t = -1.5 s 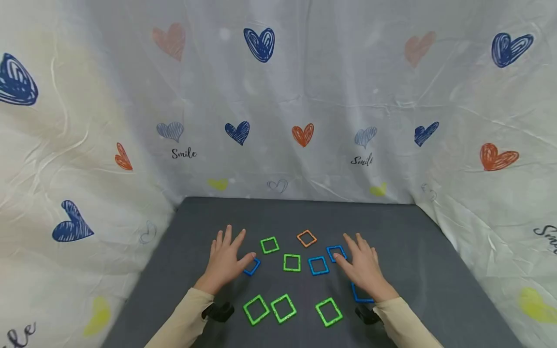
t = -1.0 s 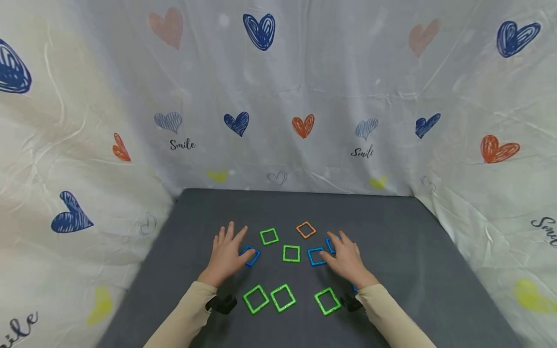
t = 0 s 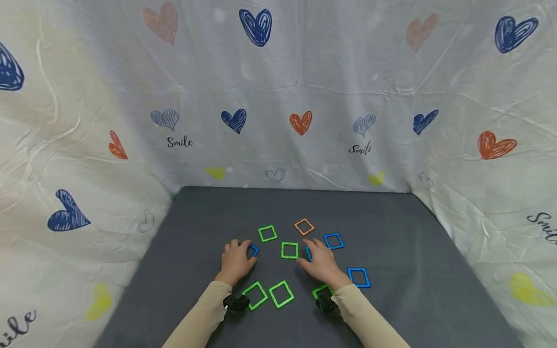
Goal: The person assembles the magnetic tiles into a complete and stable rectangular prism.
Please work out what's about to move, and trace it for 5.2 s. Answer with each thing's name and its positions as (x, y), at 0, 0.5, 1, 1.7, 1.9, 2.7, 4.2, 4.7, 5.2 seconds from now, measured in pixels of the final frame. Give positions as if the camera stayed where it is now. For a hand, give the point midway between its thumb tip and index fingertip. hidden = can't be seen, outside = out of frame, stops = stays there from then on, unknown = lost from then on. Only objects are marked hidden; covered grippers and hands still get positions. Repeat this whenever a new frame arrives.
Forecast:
blue square magnetic tile: (248, 252) (256, 253) (259, 254) (259, 255) (259, 255) (260, 255) (270, 256) stops
left hand: (251, 249) (259, 257) (260, 259) (260, 259) (260, 259) (261, 260) (271, 261) stops
right hand: (299, 250) (296, 252) (294, 250) (283, 251) (283, 251) (282, 251) (283, 258) stops

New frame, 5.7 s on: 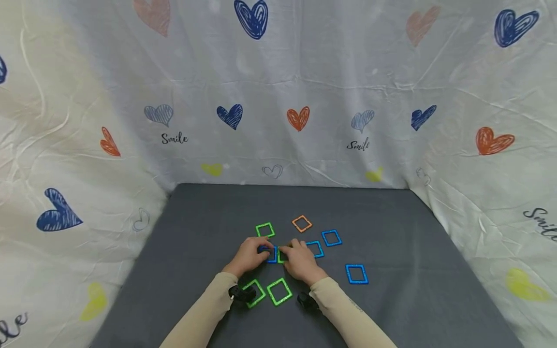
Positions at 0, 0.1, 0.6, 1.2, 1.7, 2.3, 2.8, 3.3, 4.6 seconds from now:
green square magnetic tile: (265, 230) (265, 230) (266, 231) (267, 231) (266, 231) (258, 229) (254, 234) (251, 243) (256, 247)
left hand: (268, 252) (268, 244) (270, 230) (272, 234) (270, 232) (264, 231) (261, 235) (255, 245) (256, 253)

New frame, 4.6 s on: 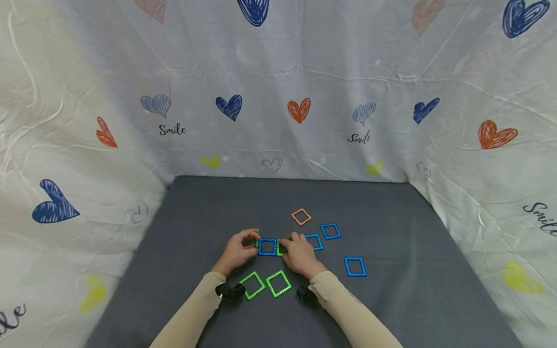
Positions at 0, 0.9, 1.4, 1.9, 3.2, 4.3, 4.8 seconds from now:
right hand: (279, 249) (279, 249) (279, 248) (279, 249) (295, 219) stops

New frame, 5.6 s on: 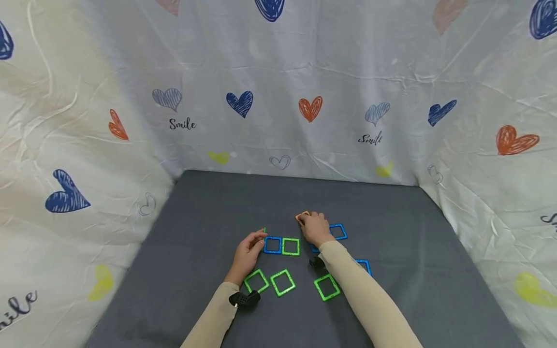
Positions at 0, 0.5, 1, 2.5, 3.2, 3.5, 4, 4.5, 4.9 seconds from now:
orange and blue square magnetic tile: (305, 218) (302, 221) (306, 219) (298, 221) (284, 225) (280, 225) (277, 226) (274, 229) (273, 230)
right hand: (297, 222) (299, 220) (306, 217) (302, 216) (287, 220) (283, 221) (279, 222) (276, 225) (276, 226)

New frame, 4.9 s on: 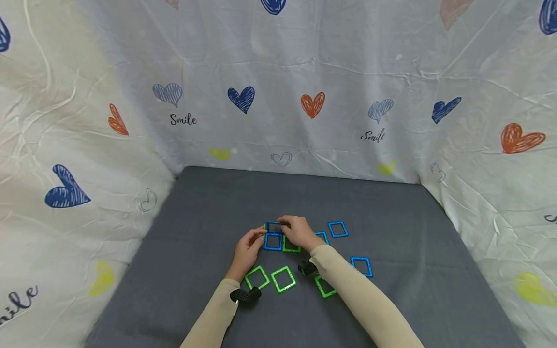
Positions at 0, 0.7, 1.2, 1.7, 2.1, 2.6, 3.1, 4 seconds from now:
right hand: (276, 224) (274, 225) (274, 224) (274, 224) (274, 224) (274, 225) (274, 225) (292, 221)

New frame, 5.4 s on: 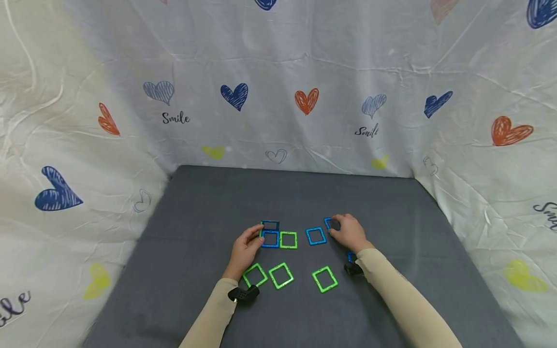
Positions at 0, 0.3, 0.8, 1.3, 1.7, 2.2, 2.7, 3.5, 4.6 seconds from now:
orange and blue square magnetic tile: (334, 225) (334, 224) (337, 222) (343, 219) (343, 220) (342, 219) (335, 215) (304, 214) (292, 224)
right hand: (330, 225) (329, 226) (334, 221) (344, 217) (345, 217) (345, 217) (338, 212) (304, 211) (293, 220)

